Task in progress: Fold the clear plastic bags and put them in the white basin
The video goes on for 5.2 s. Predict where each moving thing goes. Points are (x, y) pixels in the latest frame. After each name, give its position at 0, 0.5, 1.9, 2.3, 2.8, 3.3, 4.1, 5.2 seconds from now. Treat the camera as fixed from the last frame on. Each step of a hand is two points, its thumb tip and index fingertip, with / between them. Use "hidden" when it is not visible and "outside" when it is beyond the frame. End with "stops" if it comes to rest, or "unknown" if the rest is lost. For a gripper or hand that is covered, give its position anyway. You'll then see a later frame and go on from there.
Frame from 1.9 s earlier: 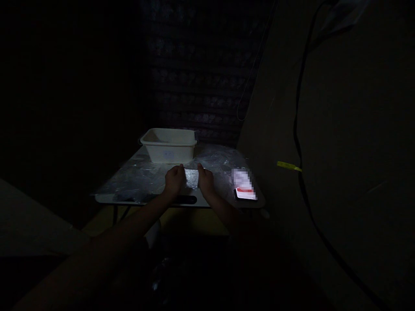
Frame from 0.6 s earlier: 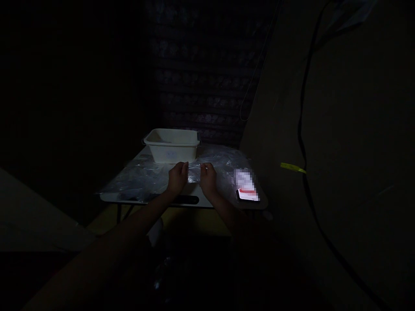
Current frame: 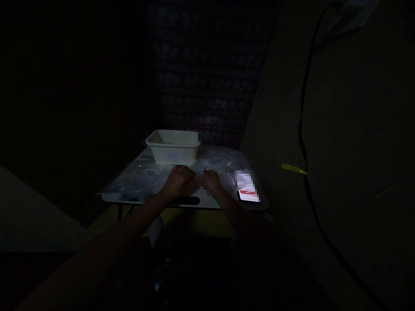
small folded clear plastic bag: (198, 180) (192, 177) (198, 175) (182, 149) (182, 160) (180, 159) hidden hidden
left hand: (194, 179)/(196, 178) (188, 180)/(188, 179) (166, 163)/(168, 162) (166, 172)/(166, 172) (167, 173)/(167, 174) (167, 171)/(167, 171) (172, 159)/(169, 144) (174, 169)/(176, 165)
right hand: (204, 169)/(201, 174) (196, 179)/(198, 183) (204, 175)/(202, 175) (190, 145)/(189, 146) (188, 154)/(187, 153) (188, 144)/(183, 142) (218, 170)/(214, 169) (199, 177)/(197, 177)

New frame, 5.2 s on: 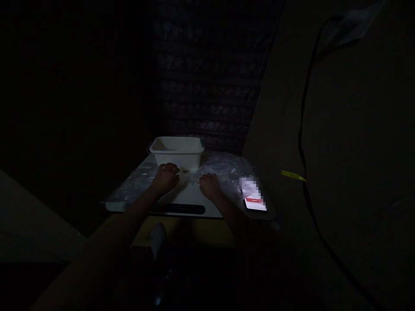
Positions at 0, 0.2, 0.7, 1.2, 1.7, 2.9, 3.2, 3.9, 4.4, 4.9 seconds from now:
clear plastic bag: (214, 168) (214, 169) (209, 173) (211, 171) (209, 172) (205, 178) (204, 178) (202, 180) (200, 184) (209, 184)
left hand: (178, 176)/(179, 172) (184, 180)/(188, 174) (196, 184)/(197, 171) (197, 169)/(200, 164) (206, 178)/(201, 163) (195, 174)/(196, 171) (192, 170)/(193, 171) (183, 161)/(183, 161) (178, 162)/(177, 163) (192, 176)/(189, 174)
right hand: (202, 184)/(201, 184) (206, 178)/(205, 179) (210, 171)/(208, 174) (222, 161)/(218, 160) (217, 161)/(212, 160) (215, 169)/(212, 168) (218, 167)/(216, 169) (226, 159)/(224, 160) (234, 157)/(232, 161) (232, 163)/(232, 166)

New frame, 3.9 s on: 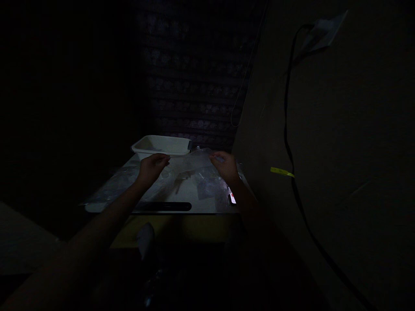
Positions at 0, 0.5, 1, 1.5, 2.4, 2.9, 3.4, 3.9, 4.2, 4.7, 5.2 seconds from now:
clear plastic bag: (189, 178) (187, 182) (196, 181) (198, 185) (196, 184) (196, 182) (195, 182) (195, 181) (193, 181) stops
left hand: (168, 159)/(169, 159) (163, 160)/(162, 162) (178, 174)/(175, 172) (173, 174)/(171, 173) (168, 171)/(167, 171) (167, 166)/(167, 165) (165, 169)/(165, 166) stops
right hand: (211, 156)/(209, 157) (219, 154)/(217, 158) (218, 160)/(219, 164) (221, 165)/(221, 168) (222, 164)/(221, 169) (220, 165)/(221, 169) (220, 165)/(221, 170) (219, 163)/(220, 168) (219, 164)/(220, 170) stops

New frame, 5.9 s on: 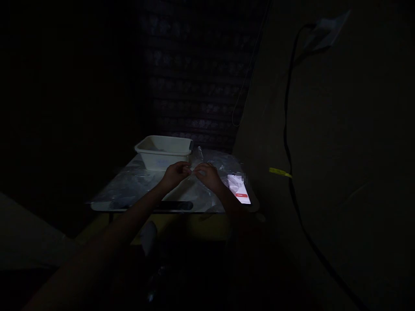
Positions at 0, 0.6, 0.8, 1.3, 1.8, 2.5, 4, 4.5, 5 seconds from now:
left hand: (192, 174)/(191, 167) (193, 174)/(191, 166) (192, 174)/(190, 175) (190, 175)/(192, 175) (192, 176)/(192, 176) (194, 173)/(195, 174) (191, 170)/(189, 170) (193, 173)/(193, 173) (193, 175)/(192, 177)

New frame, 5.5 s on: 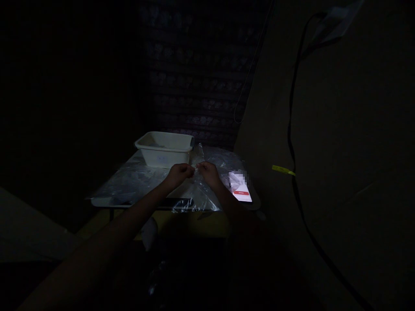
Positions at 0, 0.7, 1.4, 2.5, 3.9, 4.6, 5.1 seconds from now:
clear plastic bag: (194, 190) (193, 190) (190, 191) (181, 188) (186, 187) (183, 179) (182, 174)
clear plastic bag: hidden hidden (204, 189) (206, 183) (212, 170) (213, 167) (213, 167)
left hand: (194, 172)/(194, 174) (192, 168)/(192, 168) (191, 165)/(190, 167) (183, 164)/(182, 163) (179, 189)/(187, 187) (177, 170)/(178, 166) (173, 162)/(173, 161)
right hand: (197, 165)/(197, 170) (195, 167)/(195, 171) (191, 173)/(191, 174) (201, 170)/(199, 171) (205, 175)/(210, 172) (188, 192)/(189, 169) (197, 166)/(195, 167)

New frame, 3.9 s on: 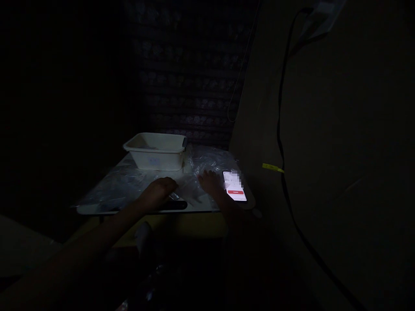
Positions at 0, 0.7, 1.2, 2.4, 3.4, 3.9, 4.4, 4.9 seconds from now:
clear plastic bag: (178, 189) (175, 181) (173, 176) (174, 185) (169, 182) (178, 198) (173, 202) (177, 197)
left hand: (171, 192)/(179, 189) (168, 172)/(169, 168) (163, 164)/(163, 163) (157, 163)/(156, 164) (146, 167)/(150, 166) (163, 205)/(167, 203) (158, 198)/(160, 200) (182, 222)/(188, 197)
right hand: (198, 176)/(204, 172) (179, 195)/(180, 170) (189, 167)/(187, 168) (197, 164)/(198, 172) (194, 172)/(189, 172) (205, 199)/(199, 198) (189, 208)/(187, 203) (201, 179)/(197, 176)

